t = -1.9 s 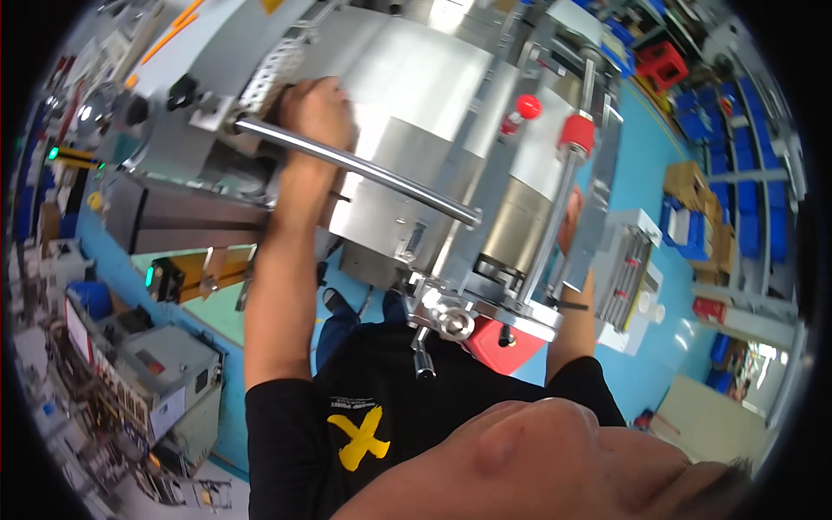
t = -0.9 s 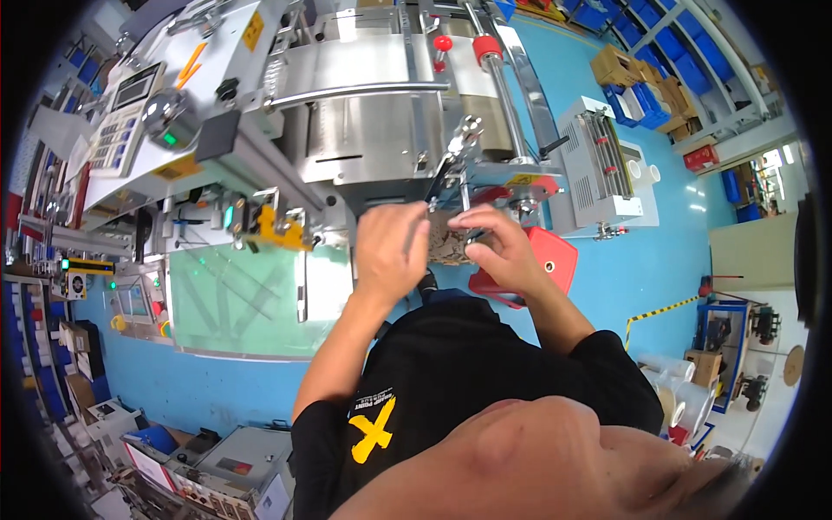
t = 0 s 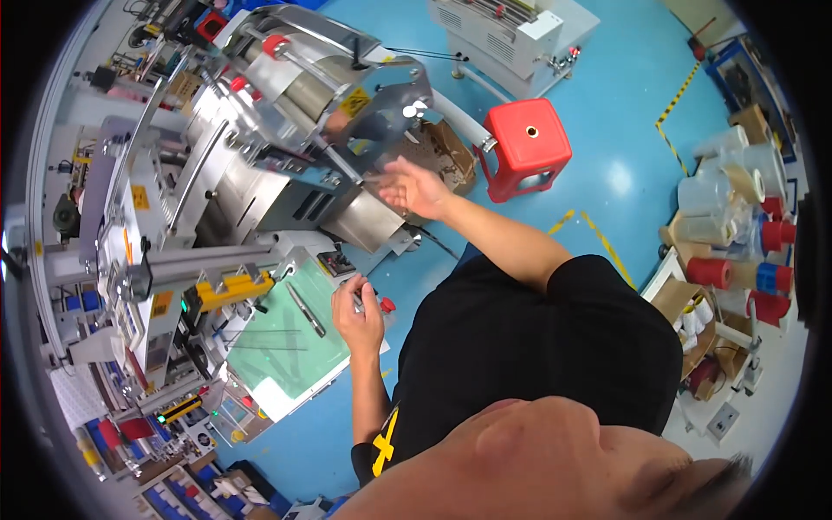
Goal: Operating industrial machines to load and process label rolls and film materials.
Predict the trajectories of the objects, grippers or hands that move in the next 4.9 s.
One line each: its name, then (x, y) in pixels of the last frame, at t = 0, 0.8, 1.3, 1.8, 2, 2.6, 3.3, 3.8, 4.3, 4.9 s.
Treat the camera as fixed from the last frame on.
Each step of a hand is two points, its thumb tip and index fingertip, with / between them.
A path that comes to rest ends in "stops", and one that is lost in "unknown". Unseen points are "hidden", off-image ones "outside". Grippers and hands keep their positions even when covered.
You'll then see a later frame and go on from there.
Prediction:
left hand: (367, 286)/(361, 279) (499, 184)/(483, 174) (470, 206)/(455, 200) (380, 288)/(367, 287) (368, 314)/(347, 319) (362, 337)/(344, 342) (285, 427)/(281, 430) (259, 421)/(255, 425) stops
right hand: (401, 159)/(388, 170) (602, 151)/(594, 153) (528, 140)/(523, 145) (507, 138)/(503, 142) (504, 140)/(501, 144) (385, 252)/(380, 253) (299, 367)/(298, 364) (287, 358)/(290, 354) (299, 354)/(302, 347) (299, 355)/(302, 348)

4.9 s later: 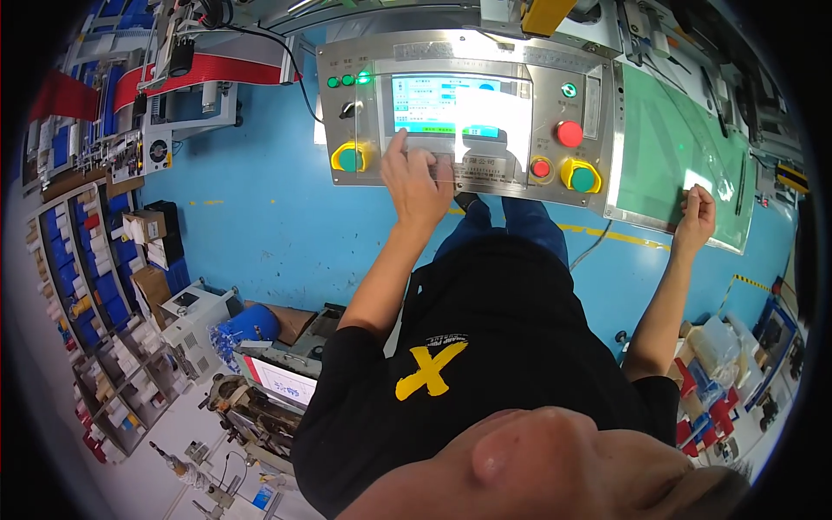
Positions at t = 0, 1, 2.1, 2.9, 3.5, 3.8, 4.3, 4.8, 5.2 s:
left hand: (448, 160)/(433, 161) (462, 152)/(446, 157) (482, 167)/(469, 172) (487, 169)/(480, 169) (485, 171)/(478, 169) (485, 171)/(480, 168) (484, 172)/(480, 166) (476, 173)/(466, 173) (442, 168)/(432, 168)

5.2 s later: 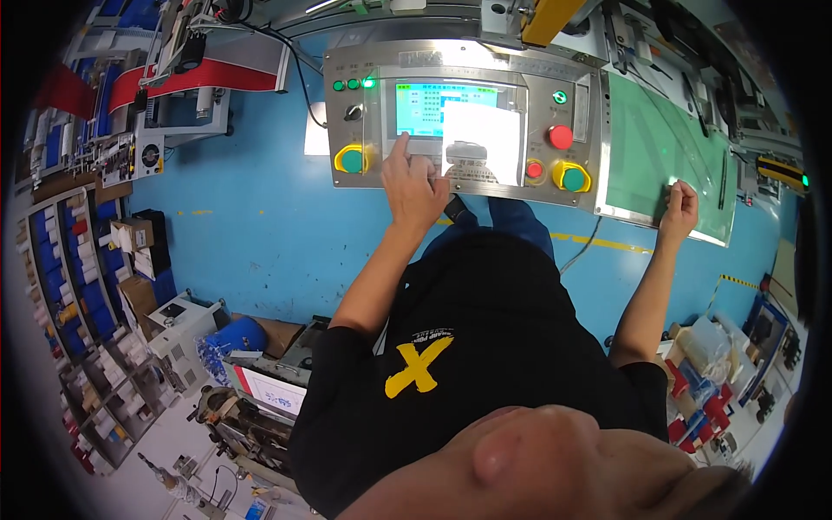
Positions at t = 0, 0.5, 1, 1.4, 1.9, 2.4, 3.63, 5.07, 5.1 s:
left hand: (439, 171)/(430, 170) (438, 145)/(423, 152) (465, 165)/(449, 167) (494, 172)/(478, 177) (480, 179)/(464, 180) (442, 170)/(428, 176) (441, 166)/(429, 165) stops

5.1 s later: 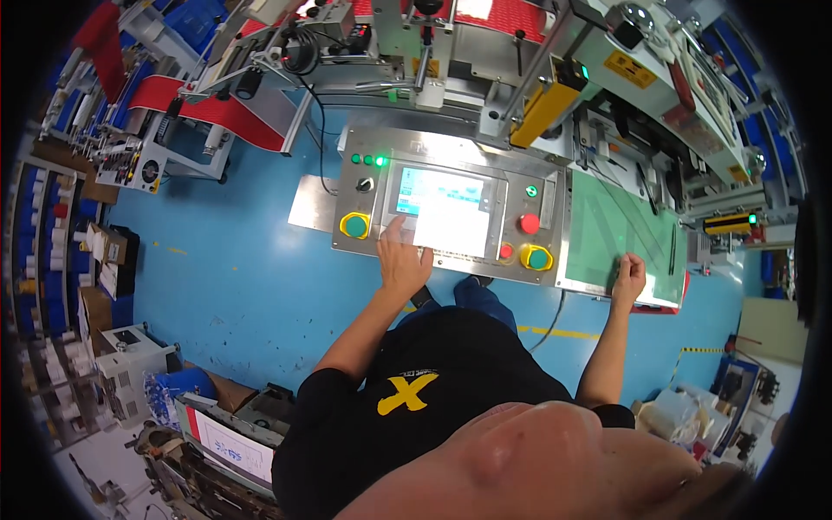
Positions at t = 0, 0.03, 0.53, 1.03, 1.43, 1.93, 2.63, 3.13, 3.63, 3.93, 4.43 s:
left hand: (430, 247)/(419, 240) (430, 247)/(419, 240) (434, 246)/(424, 239) (431, 239)/(420, 235) (433, 224)/(421, 221) (432, 217)/(418, 214) (462, 253)/(453, 253) (459, 254)/(450, 253) (458, 254)/(448, 253) (454, 253)/(443, 252) (435, 244)/(420, 244)

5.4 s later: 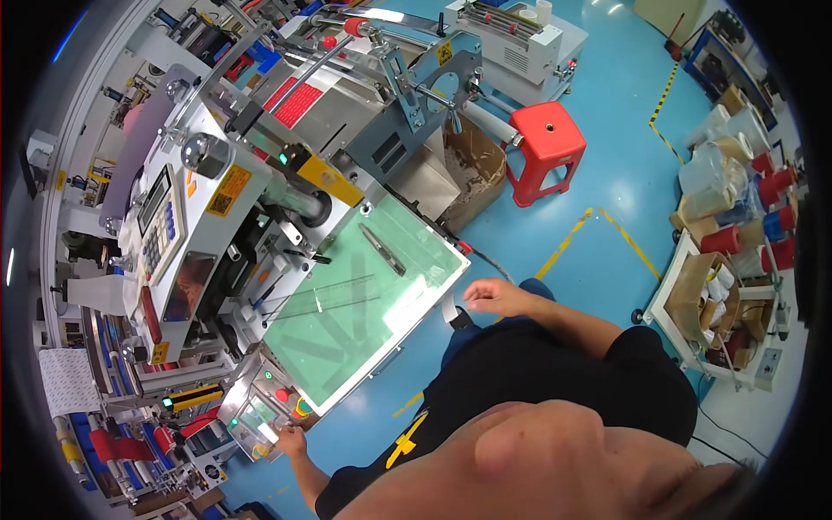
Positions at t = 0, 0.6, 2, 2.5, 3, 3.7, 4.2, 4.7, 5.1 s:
white film strip: (370, 49) (370, 49) (370, 49) (407, 97) (428, 51) (420, 44) (388, 49) (417, 37) (453, 25)
left hand: (296, 429)/(293, 432) (464, 404)/(456, 407) (489, 142)/(473, 145) (439, 125)/(437, 151) (453, 79)/(450, 82) (422, 31)/(415, 25) outside (428, 24)/(420, 30) (472, 44)/(465, 47)
right hand: (470, 309)/(463, 304) (571, 185)/(565, 181) (597, 158)/(594, 160) (601, 148)/(601, 152) (531, 95)/(527, 98) (451, 92)/(438, 82) (436, 48)/(424, 45) (461, 48)/(443, 40) (453, 51)/(450, 59)

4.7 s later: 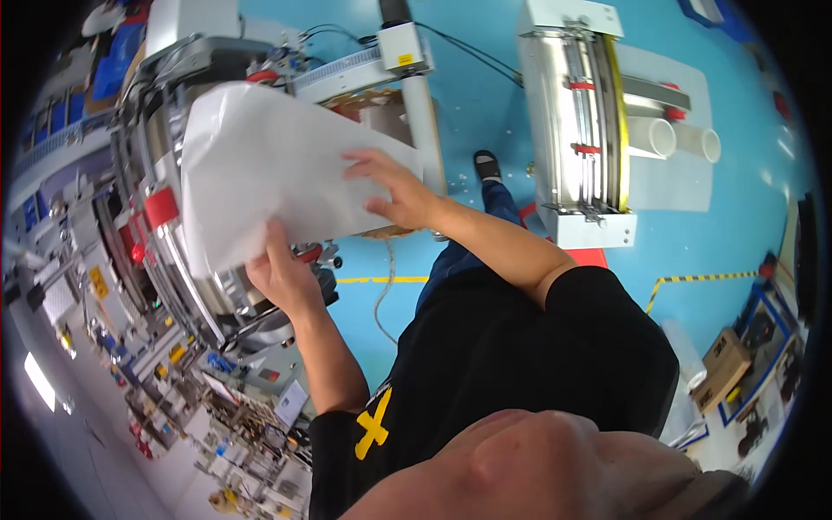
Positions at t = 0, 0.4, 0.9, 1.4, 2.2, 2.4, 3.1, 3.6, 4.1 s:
white film strip: (286, 169) (353, 204) (230, 226) (176, 215) (294, 196) (279, 206) (206, 222) (310, 170) (307, 156)
left hand: (269, 222)/(263, 207) (350, 260)/(346, 245) (210, 325)/(204, 270) (142, 366)/(121, 303) (344, 257)/(332, 243) (374, 258)/(367, 244) (326, 239)/(313, 232) (388, 215)/(352, 206) (389, 240)/(373, 228)
right hand: (359, 215)/(341, 181) (387, 159)/(384, 155) (365, 160)/(347, 119) (312, 152)/(311, 128) (365, 147)/(343, 153) (366, 149)/(339, 148) (378, 161)/(347, 160) (362, 181)/(352, 187) (338, 176)/(333, 187)

